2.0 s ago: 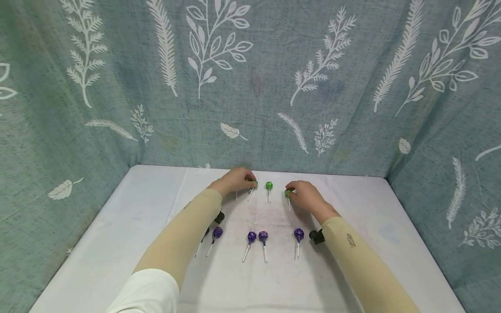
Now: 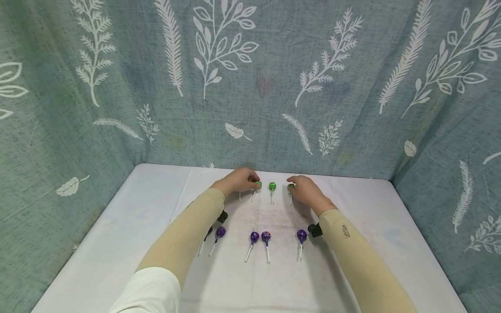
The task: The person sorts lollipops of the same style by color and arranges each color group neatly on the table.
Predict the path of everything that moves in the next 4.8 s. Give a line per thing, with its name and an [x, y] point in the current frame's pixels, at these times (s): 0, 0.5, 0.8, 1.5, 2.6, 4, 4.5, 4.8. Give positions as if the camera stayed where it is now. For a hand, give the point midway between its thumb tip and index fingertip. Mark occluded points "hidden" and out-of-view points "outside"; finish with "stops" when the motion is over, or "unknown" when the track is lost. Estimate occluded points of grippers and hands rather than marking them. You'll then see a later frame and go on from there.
purple lollipop: [208, 233] [208, 233] [208, 233] [208, 233] [208, 233] [207, 232] [211, 218] [215, 210]
left hand: [251, 184] [250, 182] [246, 182] [226, 188] [198, 215] [201, 227] [204, 212] [209, 205]
right hand: [278, 184] [275, 186] [269, 188] [246, 198] [214, 224] [211, 230] stops

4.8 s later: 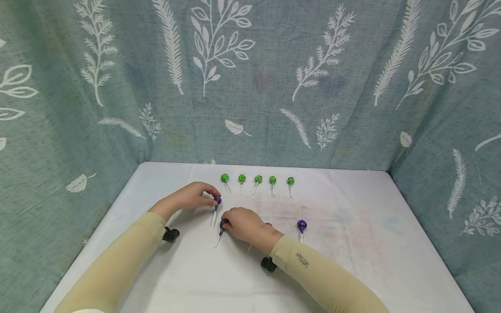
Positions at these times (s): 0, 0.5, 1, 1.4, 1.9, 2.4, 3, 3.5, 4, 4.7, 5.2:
purple lollipop: [222, 228] [222, 228] [221, 227] [224, 216] [233, 205] [237, 203] [236, 204] [241, 207] stops
left hand: [211, 200] [212, 197] [213, 197] [212, 197] [212, 198] [212, 198] [213, 197] [217, 195] [236, 209] [246, 218] [248, 222]
right hand: [214, 224] [214, 223] [214, 222] [218, 212] [227, 200] [230, 197] [230, 198] [244, 198] [258, 207] [259, 217] [256, 222]

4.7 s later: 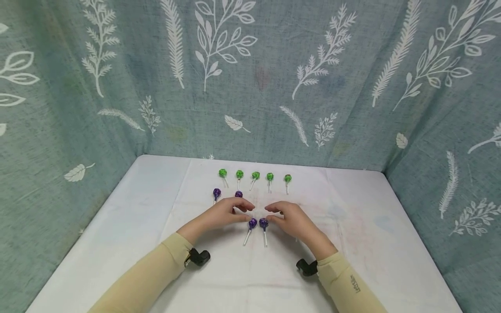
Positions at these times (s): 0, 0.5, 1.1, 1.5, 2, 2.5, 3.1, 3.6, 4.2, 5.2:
purple lollipop: [251, 227] [251, 227] [251, 225] [251, 225] [253, 222] [258, 210] [265, 199] [263, 198] [261, 199] [258, 199]
purple lollipop: [264, 227] [264, 227] [264, 227] [264, 226] [264, 227] [263, 227] [264, 226] [264, 227] [263, 227] [269, 210]
left hand: [243, 213] [245, 217] [246, 219] [246, 221] [245, 216] [249, 204] [254, 194] stops

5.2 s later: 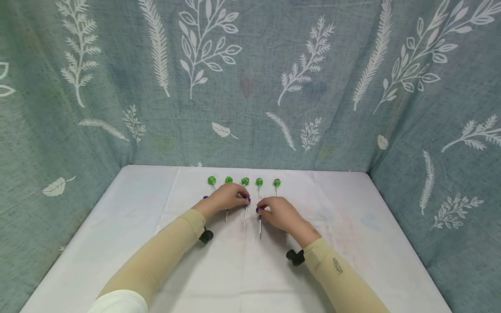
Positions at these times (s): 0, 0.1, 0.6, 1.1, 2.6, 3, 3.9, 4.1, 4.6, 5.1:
purple lollipop: [259, 215] [260, 213] [264, 205] stops
purple lollipop: [290, 225] [290, 225] [290, 225] [290, 225] [290, 225] [290, 225] [288, 228] [287, 228] [292, 216] [291, 206]
right hand: [248, 209] [249, 207] [252, 200] [254, 200] [256, 199] [264, 207] [276, 222] [276, 222] [280, 210] [281, 200]

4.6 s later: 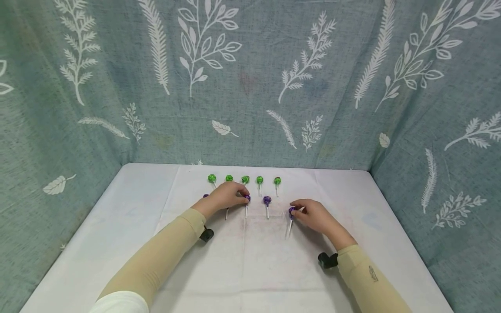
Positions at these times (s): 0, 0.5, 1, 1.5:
purple lollipop: [292, 215] [292, 206] [286, 203] [281, 204]
right hand: [280, 208] [281, 198] [275, 195] [269, 196]

